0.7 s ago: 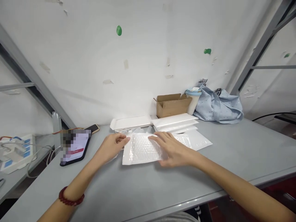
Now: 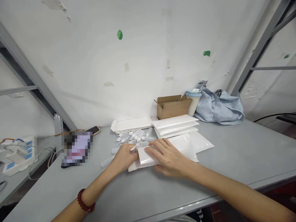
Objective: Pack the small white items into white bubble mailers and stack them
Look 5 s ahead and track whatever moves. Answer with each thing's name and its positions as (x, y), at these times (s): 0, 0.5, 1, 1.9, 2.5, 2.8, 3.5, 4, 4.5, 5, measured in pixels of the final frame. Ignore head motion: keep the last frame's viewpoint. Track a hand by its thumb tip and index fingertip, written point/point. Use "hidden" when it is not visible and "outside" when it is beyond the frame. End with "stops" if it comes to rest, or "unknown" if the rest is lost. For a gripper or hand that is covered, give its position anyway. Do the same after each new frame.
white bubble mailer: (164, 152) (169, 156) (175, 162) (175, 161) (174, 164) (174, 164) (179, 153) (177, 154) (166, 160) (167, 156)
small white wrapped item: (107, 162) (115, 157) (130, 138) hidden hidden hidden hidden hidden hidden hidden
small white wrapped item: hidden (120, 149) (120, 149) (124, 150) (133, 139) (140, 144) hidden hidden hidden hidden
small white wrapped item: hidden hidden hidden hidden hidden hidden (134, 143) (130, 137) (139, 151) hidden
left hand: (141, 152)/(134, 157) (114, 157)/(113, 156) (127, 133)/(124, 130) (122, 153)/(126, 149) (129, 134)/(127, 133) (139, 144)/(138, 147) (137, 143)/(134, 144) (130, 136)/(130, 140) (140, 155)/(140, 165) (137, 149)/(135, 140)
right hand: (158, 162)/(146, 151) (160, 165)/(153, 149) (157, 161)/(153, 146) (159, 154)/(155, 142) (158, 159)/(153, 146) (159, 160)/(152, 147) (163, 145)/(159, 135) (162, 149)/(157, 138) (158, 167)/(147, 151) (159, 161)/(148, 145)

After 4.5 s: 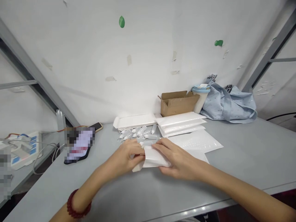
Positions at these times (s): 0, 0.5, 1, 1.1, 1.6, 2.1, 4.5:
white bubble mailer: (171, 160) (172, 156) (167, 174) (168, 174) (172, 177) (172, 175) (170, 175)
left hand: (144, 154)/(143, 164) (141, 147)/(138, 138) (135, 164)/(131, 170) (136, 163)/(131, 168) (145, 160)/(139, 169) (144, 163)/(141, 157) (145, 164)/(149, 166)
right hand: (163, 167)/(151, 150) (163, 161)/(152, 143) (156, 190)/(145, 176) (155, 192)/(144, 175) (155, 193)/(145, 172) (153, 195)/(146, 172) (156, 182)/(145, 170)

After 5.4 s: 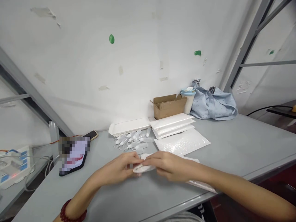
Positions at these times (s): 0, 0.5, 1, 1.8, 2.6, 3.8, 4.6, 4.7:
white bubble mailer: (172, 169) (194, 147) (196, 133) (189, 137) stops
white bubble mailer: (129, 126) (129, 126) (129, 126) (129, 126) (130, 124) (146, 134) (166, 156) (173, 164)
left hand: (142, 172)/(146, 171) (150, 143)/(148, 151) (165, 139)/(164, 143) (163, 140)/(159, 146) (129, 128)/(128, 126) (149, 144)/(153, 145) (140, 156)/(146, 148) (145, 164)/(150, 158)
right hand: (159, 169)/(141, 166) (168, 136)/(160, 132) (196, 106)/(190, 118) (193, 124)/(192, 119) (200, 118)/(197, 112) (167, 133)/(156, 122) (156, 171)/(144, 147) (156, 182)/(142, 152)

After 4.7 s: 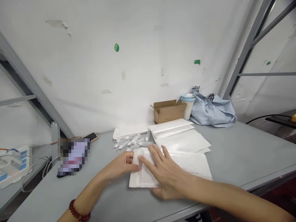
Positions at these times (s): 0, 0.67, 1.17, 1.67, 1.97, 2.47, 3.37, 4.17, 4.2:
white bubble mailer: (170, 170) (172, 157) (175, 154) (176, 156) (174, 158) (173, 157) (172, 157) stops
small white wrapped item: (135, 156) (135, 156) (135, 157) (134, 143) (143, 151) hidden hidden hidden hidden
left hand: (143, 168)/(148, 162) (134, 147)/(130, 158) (132, 159)/(132, 158) (127, 142)/(128, 143) (139, 151)/(143, 151) (132, 152)/(132, 151) (133, 148)/(135, 150) (124, 150)/(123, 151) (125, 151)/(124, 152)
right hand: (153, 188)/(140, 156) (159, 161)/(150, 144) (159, 155)/(154, 138) (159, 159)/(154, 141) (159, 165)/(151, 144) (159, 161)/(153, 140) (157, 163)/(152, 142) stops

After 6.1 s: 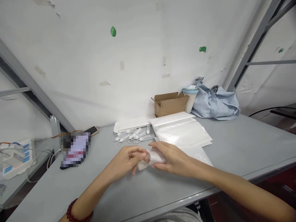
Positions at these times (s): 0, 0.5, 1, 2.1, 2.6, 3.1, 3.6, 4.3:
white bubble mailer: (175, 159) (167, 166) (162, 173) (163, 172) (164, 172) (163, 170) (176, 110) (175, 117)
left hand: (146, 153)/(146, 158) (141, 157)/(130, 168) (137, 155)/(130, 164) (135, 181)/(143, 161) (125, 189)/(140, 158) (134, 163)/(142, 156) (149, 120)/(146, 129) (158, 122)/(157, 122)
right hand: (155, 165)/(148, 145) (156, 171)/(150, 144) (148, 196)/(138, 173) (146, 191)/(140, 166) (156, 188)/(142, 163) (156, 174)/(143, 153) (185, 108)/(174, 113) (172, 127)/(169, 117)

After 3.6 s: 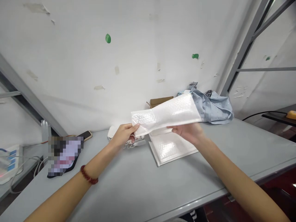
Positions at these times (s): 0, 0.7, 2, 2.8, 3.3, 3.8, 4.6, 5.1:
white bubble mailer: (166, 115) (169, 122) stops
white bubble mailer: (116, 131) (116, 131) (133, 124) (142, 154) (147, 172) (155, 183) (154, 172) (153, 173)
left hand: (142, 125)/(139, 134) (153, 126)/(152, 127) (131, 127)/(130, 123) (123, 149)/(128, 148) (117, 144)/(118, 130) (127, 156)/(127, 165) (136, 173)/(139, 171) (133, 165)/(128, 172)
right hand: (177, 113)/(167, 118) (166, 131)/(164, 121) (167, 131)/(165, 121) (161, 127)/(156, 126) (152, 152)/(148, 141) (150, 135)/(147, 144) (147, 189)/(136, 157) (150, 181)/(136, 162)

